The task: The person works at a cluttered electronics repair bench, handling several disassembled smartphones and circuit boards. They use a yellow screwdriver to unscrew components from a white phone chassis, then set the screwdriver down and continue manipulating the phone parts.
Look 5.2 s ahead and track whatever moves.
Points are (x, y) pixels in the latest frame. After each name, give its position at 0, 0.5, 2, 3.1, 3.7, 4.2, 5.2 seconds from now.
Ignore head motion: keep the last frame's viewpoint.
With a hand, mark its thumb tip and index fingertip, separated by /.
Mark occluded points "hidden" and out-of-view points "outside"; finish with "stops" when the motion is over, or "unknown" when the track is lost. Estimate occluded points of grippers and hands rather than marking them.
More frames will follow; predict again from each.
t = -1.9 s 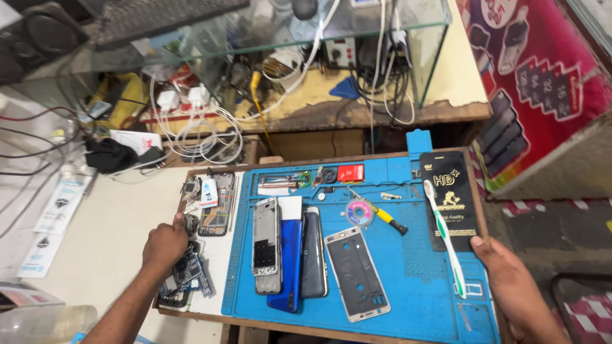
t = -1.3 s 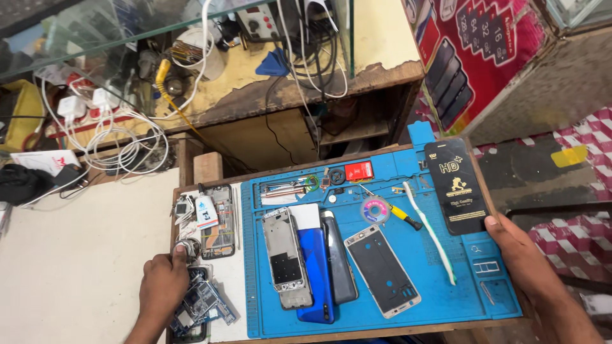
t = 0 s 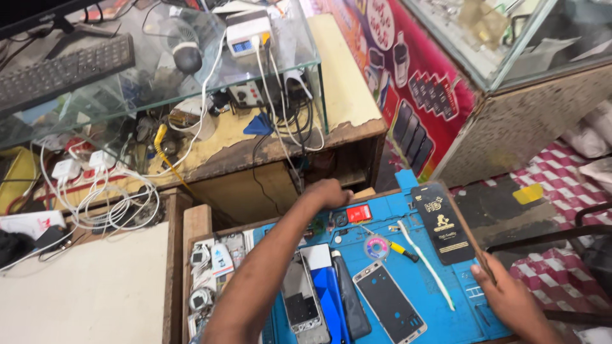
wooden work board with blue mat: (346, 287) (346, 273) (314, 299) stops
left hand: (350, 196)/(334, 197) (386, 183)/(374, 188) (244, 316)/(219, 292) (254, 287)/(248, 284) (265, 294)/(250, 278) (264, 300)/(246, 278) (260, 304)/(247, 282)
right hand: (477, 269)/(480, 253) (487, 275)/(489, 260) (395, 277)/(387, 263) unknown

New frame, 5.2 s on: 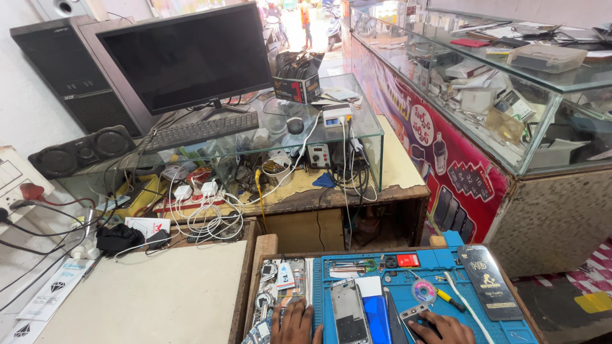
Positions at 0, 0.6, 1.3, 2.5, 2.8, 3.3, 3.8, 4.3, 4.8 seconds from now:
left hand: (318, 329)/(308, 308) (319, 328)/(308, 306) (320, 324)/(308, 305) (305, 317)/(289, 288) (241, 245)/(227, 235) (230, 266)/(226, 274) (234, 270)/(228, 282) (209, 282)/(206, 291) (255, 264)/(246, 283)
right hand: (417, 342)/(411, 323) (417, 336)/(411, 321) (416, 333)/(410, 317) (408, 327)/(390, 323) (408, 327)/(391, 322) outside/(414, 323) (436, 307)/(429, 294) (433, 298)/(427, 287) (412, 326)/(412, 306)

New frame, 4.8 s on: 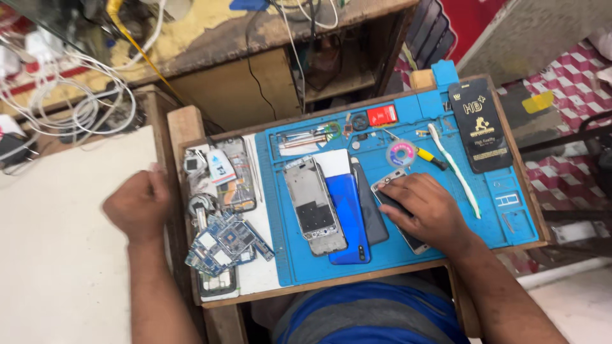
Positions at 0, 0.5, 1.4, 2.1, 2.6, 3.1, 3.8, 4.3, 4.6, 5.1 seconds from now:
stack of blue circuit boards: (227, 243) (227, 243) (227, 243) (250, 239) (238, 237) (233, 240) (213, 241) (218, 239) (214, 247) (214, 247)
left hand: (160, 164)/(157, 192) (280, 181)/(265, 175) (217, 174)/(221, 174) (249, 269)/(225, 218) (245, 269)/(221, 220) (237, 267)/(220, 219) (213, 264)/(176, 238) (219, 237)/(187, 225) (325, 234)/(290, 178) (340, 241)/(299, 160)
right hand: (381, 209)/(382, 188) (373, 220)/(369, 190) (375, 201)/(366, 189) (374, 207)/(368, 192) (380, 205)/(375, 189) (382, 202)/(378, 187) (378, 206)/(374, 189) (380, 205)/(375, 188) (387, 202)/(383, 186) (411, 192)/(391, 174)

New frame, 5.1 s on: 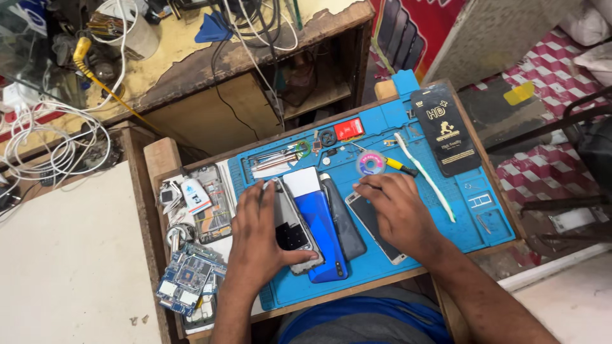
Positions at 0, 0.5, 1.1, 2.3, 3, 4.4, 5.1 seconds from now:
white phone chassis with black patch: (289, 222) (277, 224) (262, 214) (288, 209) (285, 208) (278, 233) (296, 239)
yellow screwdriver: (394, 164) (394, 164) (394, 164) (413, 153) (417, 164) (359, 206) (345, 245)
left hand: (315, 259)/(268, 180) (321, 281)/(251, 185) (309, 233)/(254, 212) (279, 232)/(251, 208) (281, 234)/(250, 206) (257, 231)/(279, 216) (275, 234)/(294, 222)
right hand: (382, 205)/(359, 188) (422, 165)/(426, 146) (417, 163)/(423, 143) (416, 164)/(419, 156) (421, 184)/(407, 164) (356, 230)/(344, 223) (338, 265)/(336, 255)

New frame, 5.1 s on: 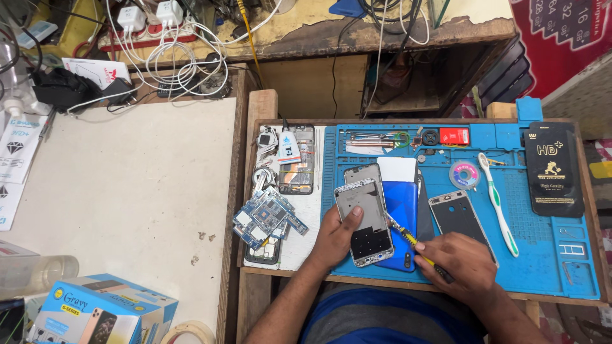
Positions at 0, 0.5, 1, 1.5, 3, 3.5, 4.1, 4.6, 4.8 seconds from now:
white phone chassis with black patch: (364, 222) (367, 225) (367, 224) (362, 219) (356, 210) (355, 211) (361, 211) (371, 227) (370, 228)
yellow screwdriver: (413, 242) (440, 253) (427, 260) (443, 256) (439, 259) (427, 261) (434, 259) (420, 247) (417, 245)
left hand: (359, 208)/(373, 204) (357, 210)/(376, 210) (356, 208)/(379, 213) (349, 200)/(377, 206) (340, 197)/(369, 198) (336, 195)/(366, 197) (350, 199)/(374, 196) (373, 220)/(386, 207) (369, 217)/(383, 216)
right hand: (414, 255)/(421, 244) (427, 257)/(436, 246) (413, 261)/(410, 246) (428, 251)/(423, 245) (422, 251)/(419, 244) (411, 260)/(406, 244) (417, 256)/(412, 241) (404, 242)/(403, 224) (402, 237)/(402, 223)

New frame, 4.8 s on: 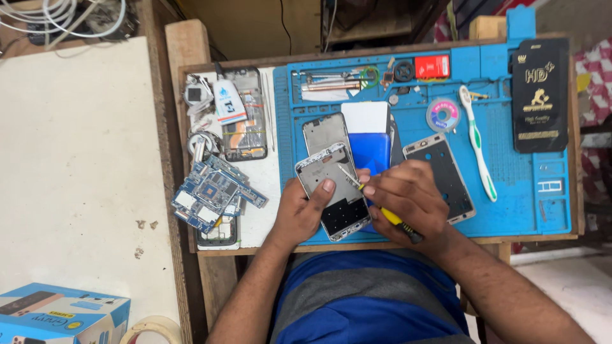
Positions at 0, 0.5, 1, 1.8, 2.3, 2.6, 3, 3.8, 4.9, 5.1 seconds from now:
white phone chassis with black patch: (333, 192) (328, 192) (327, 192) (328, 193) (328, 192) (328, 194) (329, 194) (328, 194) (332, 198) (337, 207)
yellow screwdriver: (387, 212) (388, 202) (387, 206) (387, 205) (386, 211) (387, 207) (388, 209) (390, 209) (417, 173) (403, 173)
left hand: (331, 181)/(348, 175) (326, 181)/(337, 172) (325, 179)/(336, 169) (327, 183)/(337, 173) (327, 182)/(338, 174) (325, 183)/(336, 173) (326, 184)/(337, 174) (326, 183)/(337, 177) (330, 188)/(346, 177) (336, 192)/(346, 178)
right hand: (370, 203)/(369, 190) (373, 195)/(371, 181) (373, 197)/(370, 186) (370, 197)/(370, 183) (370, 204)/(370, 190) (372, 197)/(372, 186) (373, 199)/(373, 189) (374, 200)/(373, 188) (372, 195)/(384, 178) (352, 192)/(370, 181)

